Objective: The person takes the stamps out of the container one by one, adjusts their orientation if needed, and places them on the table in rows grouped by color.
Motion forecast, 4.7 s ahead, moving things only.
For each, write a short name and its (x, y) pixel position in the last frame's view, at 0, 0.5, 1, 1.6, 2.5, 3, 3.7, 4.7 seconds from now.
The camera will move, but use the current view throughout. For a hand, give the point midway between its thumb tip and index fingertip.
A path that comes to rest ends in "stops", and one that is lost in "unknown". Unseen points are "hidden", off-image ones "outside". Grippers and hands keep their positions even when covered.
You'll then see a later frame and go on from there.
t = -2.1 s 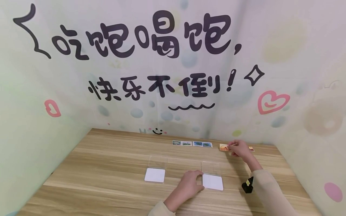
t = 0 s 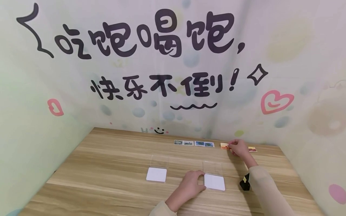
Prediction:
left hand: (205, 181) (205, 180) (205, 181) (205, 181) (205, 181) (204, 180) (197, 175) (190, 168)
right hand: (228, 146) (228, 146) (228, 146) (227, 146) (228, 146) (229, 146) (229, 149) (227, 154)

